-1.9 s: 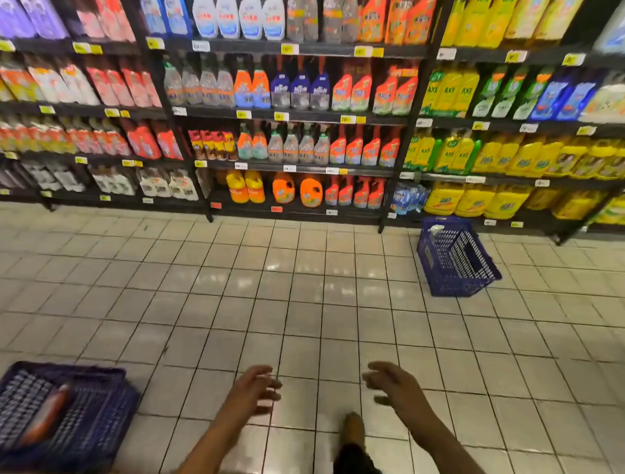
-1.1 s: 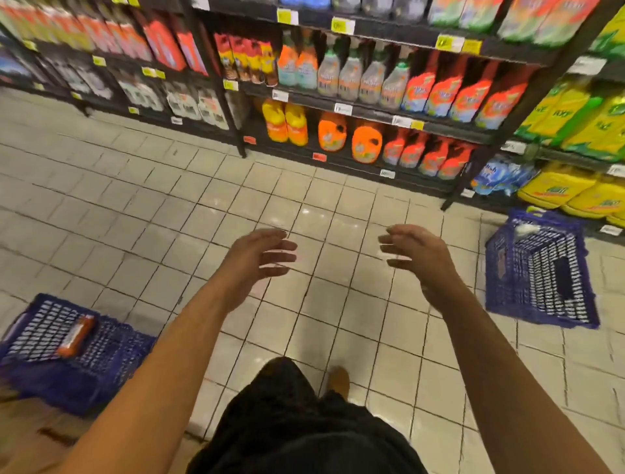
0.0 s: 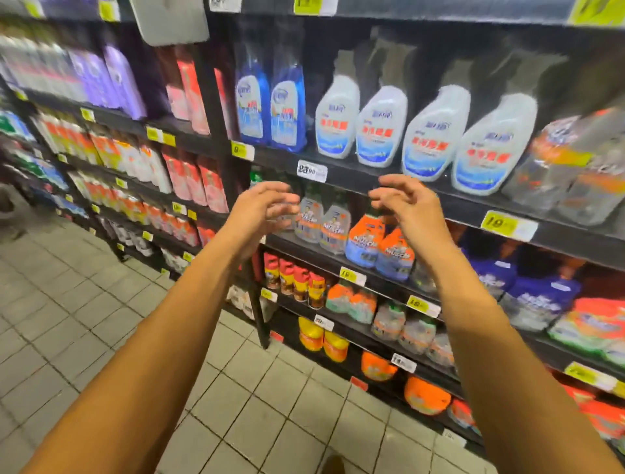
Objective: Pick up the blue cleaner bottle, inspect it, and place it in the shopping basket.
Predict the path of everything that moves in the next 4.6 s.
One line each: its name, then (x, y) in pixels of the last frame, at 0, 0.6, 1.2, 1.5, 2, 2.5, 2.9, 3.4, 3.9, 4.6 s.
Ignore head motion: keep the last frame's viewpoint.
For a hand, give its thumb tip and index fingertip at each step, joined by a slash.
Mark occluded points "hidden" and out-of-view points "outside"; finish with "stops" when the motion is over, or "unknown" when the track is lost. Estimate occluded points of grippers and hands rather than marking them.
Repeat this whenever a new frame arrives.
blue glass cleaner spray bottle: (287, 98) (287, 98) (287, 98) (290, 103) (290, 120) (283, 140) (291, 163) (294, 163) (289, 157) (284, 149)
left hand: (284, 194)/(289, 185) (246, 100)/(248, 90) (235, 88)/(238, 84) (239, 96)/(242, 91) (260, 119)/(261, 113) (274, 155)/(287, 160) (283, 183)/(292, 182) (287, 184)/(295, 182) (268, 142)/(291, 159) (259, 142)/(281, 158)
right hand: (382, 195)/(376, 181) (340, 105)/(338, 85) (284, 96)/(301, 78) (282, 110)/(298, 96) (290, 112)/(298, 113) (283, 136)/(290, 133) (295, 126)/(295, 131) (293, 124)/(296, 129) (289, 112)/(292, 123) (282, 101)/(280, 116)

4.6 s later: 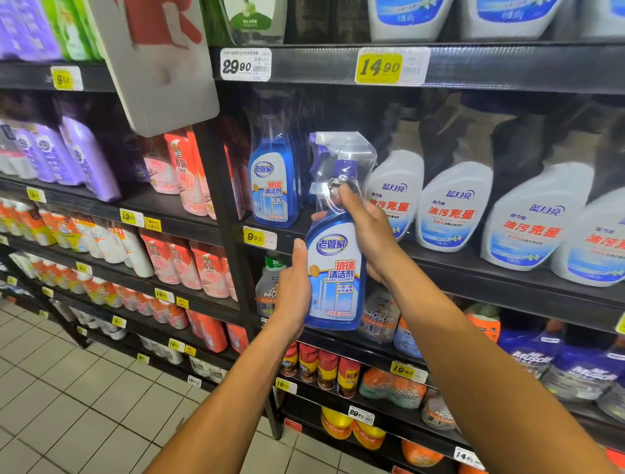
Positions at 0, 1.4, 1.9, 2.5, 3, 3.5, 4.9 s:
blue glass cleaner spray bottle: (336, 246) (321, 260) (328, 256) (333, 239) (334, 242) (318, 238) (297, 238)
left hand: (300, 241)/(331, 258) (335, 265)/(347, 292) (298, 247)/(323, 277) (306, 255)/(327, 258) (324, 270)/(327, 266) (306, 266)/(318, 265) (281, 244)/(299, 252)
right hand: (336, 189)/(326, 204) (340, 183)/(321, 198) (347, 201)/(332, 209) (363, 188)/(335, 195) (341, 187)/(323, 206) (343, 181)/(317, 205) (308, 209)/(303, 207)

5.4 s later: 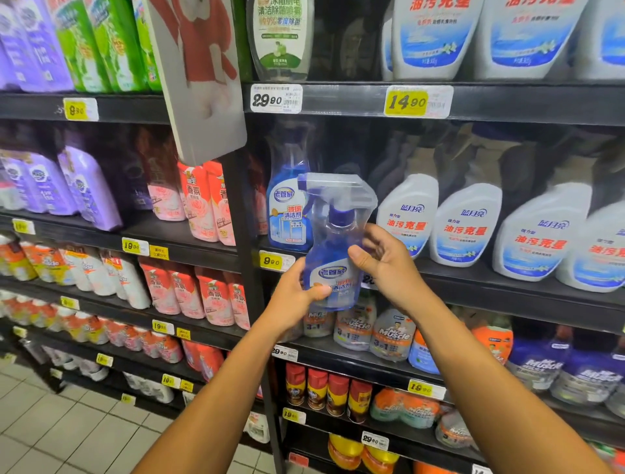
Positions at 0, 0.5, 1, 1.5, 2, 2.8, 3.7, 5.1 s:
blue glass cleaner spray bottle: (335, 254) (358, 279) (367, 283) (371, 266) (346, 280) (313, 322) (315, 299) (346, 199)
left hand: (330, 292)/(325, 263) (333, 300)/(339, 280) (339, 302)/(345, 282) (359, 307)/(360, 274) (343, 310)/(339, 292) (299, 319)/(304, 317) (302, 322)/(301, 291) (302, 225)/(268, 194)
right hand: (350, 253)/(347, 230) (389, 290)/(382, 258) (412, 292)/(404, 259) (402, 270)/(400, 241) (363, 259)/(355, 258) (328, 288)/(321, 305) (323, 305)/(326, 288) (354, 202)/(376, 168)

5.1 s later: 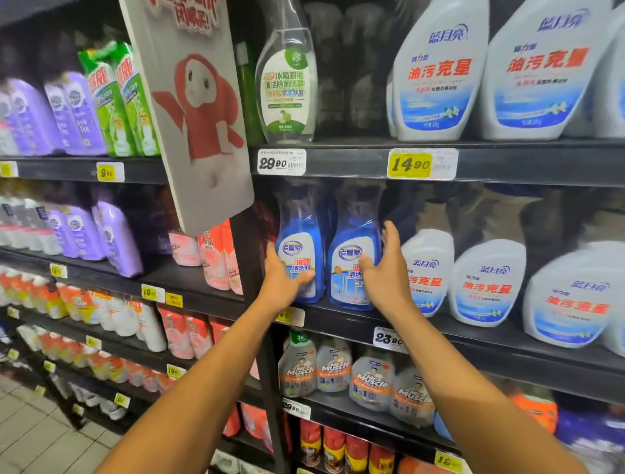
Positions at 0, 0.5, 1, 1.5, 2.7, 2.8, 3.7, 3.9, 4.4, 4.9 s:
blue glass cleaner spray bottle: (300, 247) (300, 250) (301, 260) (294, 295) (279, 366) (280, 369) (313, 389) (316, 375) (314, 360) (304, 358)
left hand: (311, 278)/(278, 246) (300, 276)/(278, 248) (301, 278)/(286, 270) (282, 315)/(287, 304) (253, 383)/(270, 369) (255, 390)/(271, 372) (299, 372)/(310, 363) (301, 393)/(311, 364) (327, 438)/(303, 360) (283, 380)/(345, 375)
right hand: (363, 257)/(386, 221) (340, 263)/(340, 249) (321, 266)/(329, 248) (300, 274)/(298, 273) (289, 336)/(290, 337) (285, 341)/(291, 340) (315, 401)/(306, 359) (303, 403)/(310, 362) (294, 341)/(313, 343) (324, 318)/(322, 317)

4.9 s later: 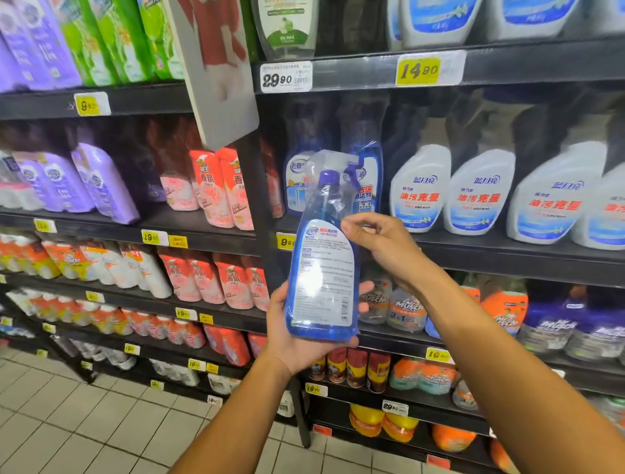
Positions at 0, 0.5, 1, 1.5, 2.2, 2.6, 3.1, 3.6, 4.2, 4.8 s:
blue glass cleaner spray bottle: (325, 262) (335, 250) (328, 240) (331, 250) (346, 232) (343, 234) (328, 236) (320, 245) (318, 235) (317, 236)
left hand: (311, 277)/(361, 274) (328, 273)/(348, 262) (344, 274)/(312, 241) (322, 288)/(320, 269) (349, 275)/(337, 242) (352, 280)/(335, 243) (325, 275)/(320, 250) (294, 248)/(300, 226) (311, 276)/(306, 243) (293, 220)/(299, 207)
right hand: (341, 227)/(338, 226) (353, 219)/(349, 217) (331, 229)/(330, 218) (347, 240)/(336, 225) (347, 211)/(324, 231) (341, 212)/(323, 234) (342, 217)/(334, 223) (338, 249)/(324, 222) (330, 228)/(323, 222) (323, 187)/(315, 198)

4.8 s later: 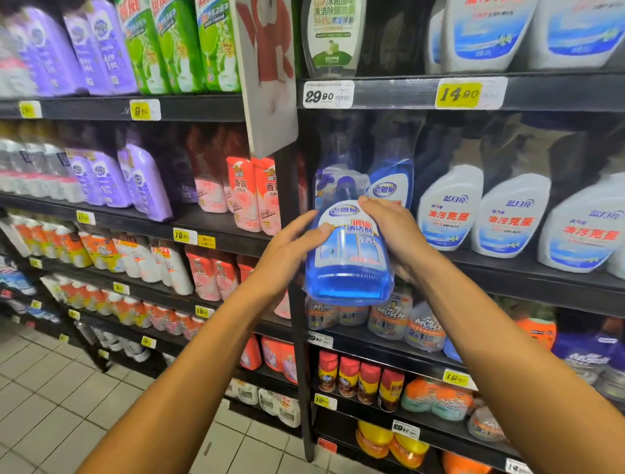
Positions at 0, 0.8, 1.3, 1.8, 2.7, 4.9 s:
blue glass cleaner spray bottle: (348, 246) (344, 225) (332, 258) (331, 255) (325, 246) (335, 241)
left hand: (328, 229)/(333, 217) (317, 203)/(330, 208) (312, 271)/(319, 261) (310, 275)/(319, 263) (299, 272)/(306, 256) (326, 223)/(351, 243)
right hand: (357, 200)/(348, 209) (349, 190)/(340, 199) (342, 225)/(336, 228) (337, 233)/(334, 230) (329, 267)/(328, 234) (346, 212)/(347, 181)

